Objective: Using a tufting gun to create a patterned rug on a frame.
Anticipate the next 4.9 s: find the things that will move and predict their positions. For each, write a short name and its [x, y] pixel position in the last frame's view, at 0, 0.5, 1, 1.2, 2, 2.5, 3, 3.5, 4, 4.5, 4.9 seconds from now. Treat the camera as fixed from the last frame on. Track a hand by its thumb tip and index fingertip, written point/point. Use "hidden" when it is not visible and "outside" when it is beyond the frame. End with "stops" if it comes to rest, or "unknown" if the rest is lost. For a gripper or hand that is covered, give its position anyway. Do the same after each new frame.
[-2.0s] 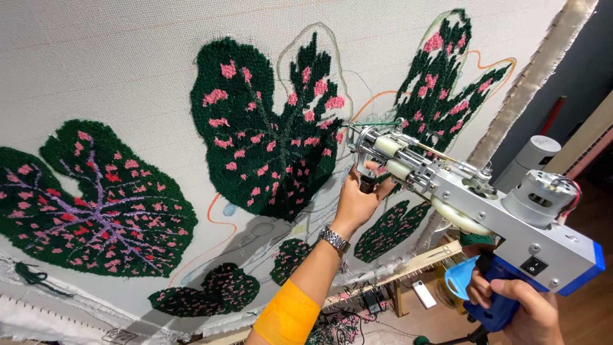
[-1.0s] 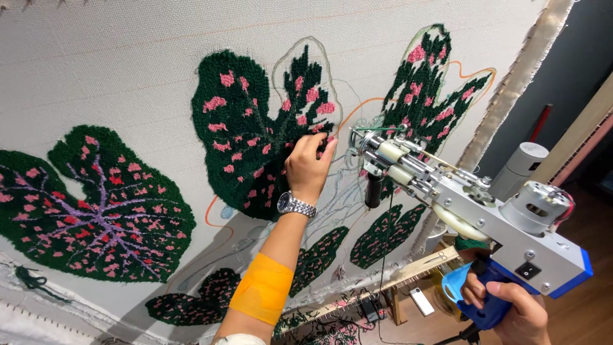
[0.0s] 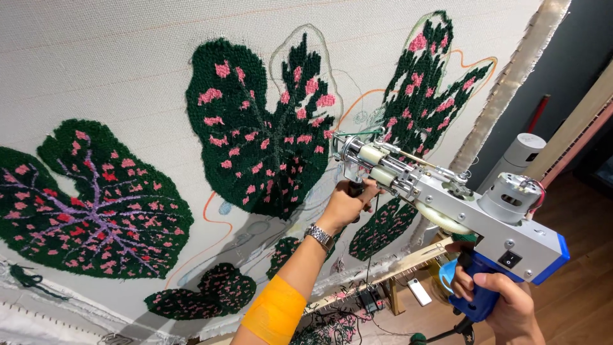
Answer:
silver and blue tufting gun: [464, 213] [461, 208] [459, 203] [454, 198] [407, 202] [409, 197] [448, 201] [468, 207] [457, 209] [450, 206] [418, 202]
left hand: [381, 192]/[380, 188] [376, 193]/[371, 195] [372, 192]/[365, 194] [370, 188]/[364, 192] [352, 171]/[355, 178] [357, 161]/[353, 178] [370, 173]/[370, 178] [384, 181]/[376, 191] [379, 194]/[371, 203] [379, 188]/[374, 193] [363, 173]/[359, 181]
right hand: [483, 277]/[456, 249] [478, 269]/[455, 245] [474, 263]/[458, 237] [467, 259]/[452, 240] [410, 261]/[412, 250] [411, 251]/[407, 238] [458, 264]/[448, 238] [485, 278]/[463, 242] [473, 274]/[456, 246] [461, 265]/[450, 244] [422, 256]/[416, 242]

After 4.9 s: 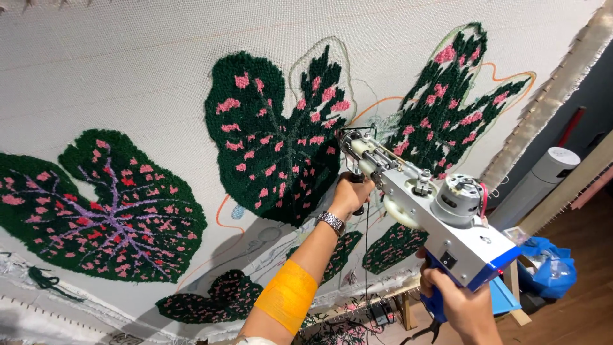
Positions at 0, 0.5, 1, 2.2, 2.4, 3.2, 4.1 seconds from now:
silver and blue tufting gun: [430, 214] [425, 213] [471, 214] [480, 222] [475, 222] [463, 216] [416, 214]
left hand: [375, 180]/[371, 188] [373, 175]/[365, 189] [385, 185]/[381, 183] [394, 203]/[393, 206] [389, 208]/[387, 209] [391, 196]/[385, 200] [364, 174]/[362, 176]
right hand: [431, 271]/[426, 255] [429, 268]/[425, 248] [482, 283]/[472, 260] [497, 294]/[481, 247] [492, 291]/[476, 248] [479, 280]/[468, 257] [416, 274]/[419, 262]

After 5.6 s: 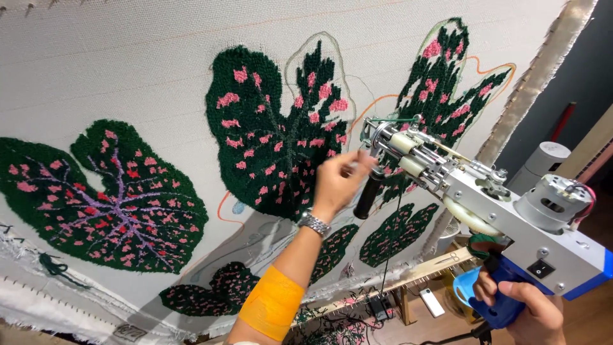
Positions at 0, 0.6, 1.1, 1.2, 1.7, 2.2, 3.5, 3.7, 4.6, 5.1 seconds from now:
silver and blue tufting gun: [495, 215] [497, 219] [484, 224] [479, 228] [457, 234] [452, 231] [404, 226] [402, 225] [402, 215] [407, 217]
left hand: [382, 170]/[376, 162] [345, 135]/[343, 131] [360, 180]/[358, 171] [371, 199]/[369, 179] [388, 209]/[385, 212] [388, 214]/[388, 221] [357, 195]/[354, 199] [347, 199]/[345, 202] [350, 186]/[348, 184] [349, 197]/[351, 186]
right hand: [511, 286]/[486, 246] [515, 292]/[501, 250] [503, 292]/[481, 260] [499, 293]/[479, 262] [476, 291]/[457, 267] [470, 288]/[450, 265] [408, 267]/[405, 253] [404, 266]/[402, 256] [402, 260]/[401, 247] [410, 262]/[407, 244]

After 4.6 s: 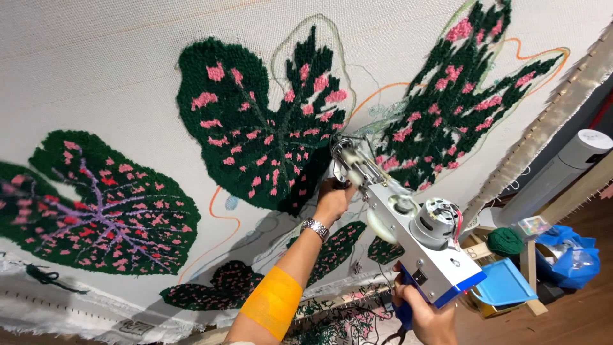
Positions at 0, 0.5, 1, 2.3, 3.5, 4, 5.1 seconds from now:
silver and blue tufting gun: [407, 227] [414, 226] [423, 234] [494, 255] [454, 245] [420, 237] [429, 227]
left hand: [350, 189]/[349, 186] [352, 196]/[355, 183] [360, 185]/[365, 180] [410, 218]/[401, 223] [392, 221]/[385, 222] [369, 200]/[366, 208] [374, 176]/[364, 193]
right hand: [402, 287]/[401, 271] [410, 291]/[409, 268] [414, 299]/[414, 275] [516, 342]/[493, 292] [464, 318]/[455, 295] [421, 302]/[416, 281] [423, 293]/[419, 265]

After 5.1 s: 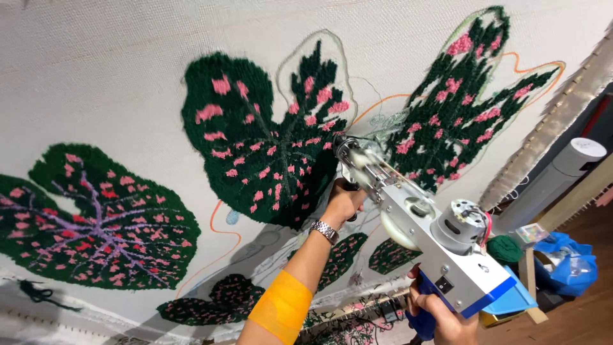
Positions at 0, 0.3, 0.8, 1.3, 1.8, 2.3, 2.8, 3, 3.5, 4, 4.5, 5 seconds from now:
silver and blue tufting gun: [426, 233] [433, 233] [484, 255] [483, 262] [468, 261] [444, 246] [421, 237] [424, 237] [435, 234] [438, 232] [482, 252] [502, 260]
left hand: [371, 184]/[362, 201] [372, 189]/[366, 200] [398, 207]/[392, 218] [400, 226]/[398, 227] [395, 234]/[392, 236] [384, 216]/[380, 221] [369, 206]/[364, 215] [370, 202]/[368, 211] [374, 195]/[365, 208] [368, 195]/[370, 201] [399, 207]/[396, 211] [411, 219]/[407, 220]
right hand: [423, 299]/[418, 271] [429, 302]/[421, 273] [499, 336]/[487, 282] outside/[493, 302] [490, 339]/[467, 301] [453, 317]/[444, 293] [420, 302]/[412, 282] [424, 300]/[417, 277] [431, 300]/[430, 265] [437, 299]/[436, 260] [493, 331]/[479, 287] outside/[511, 296]

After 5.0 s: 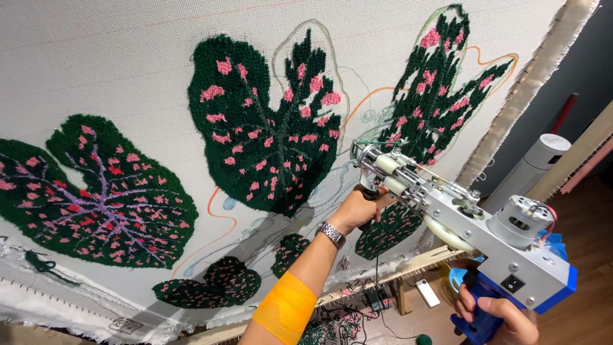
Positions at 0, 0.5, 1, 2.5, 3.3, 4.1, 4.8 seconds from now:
silver and blue tufting gun: [471, 231] [408, 237] [321, 263] [324, 264] [325, 271] [329, 272] [375, 253]
left hand: [393, 200]/[390, 201] [337, 223]/[332, 217] [268, 253]/[266, 243] [270, 248]/[264, 236] [271, 254]/[264, 239] [274, 256]/[268, 241] [306, 234]/[306, 231]
right hand: [491, 304]/[478, 261] [510, 277]/[452, 237] [336, 149]/[338, 150] [338, 147]/[342, 148] [342, 147]/[345, 149] [334, 147]/[337, 149] [394, 237]/[385, 226]

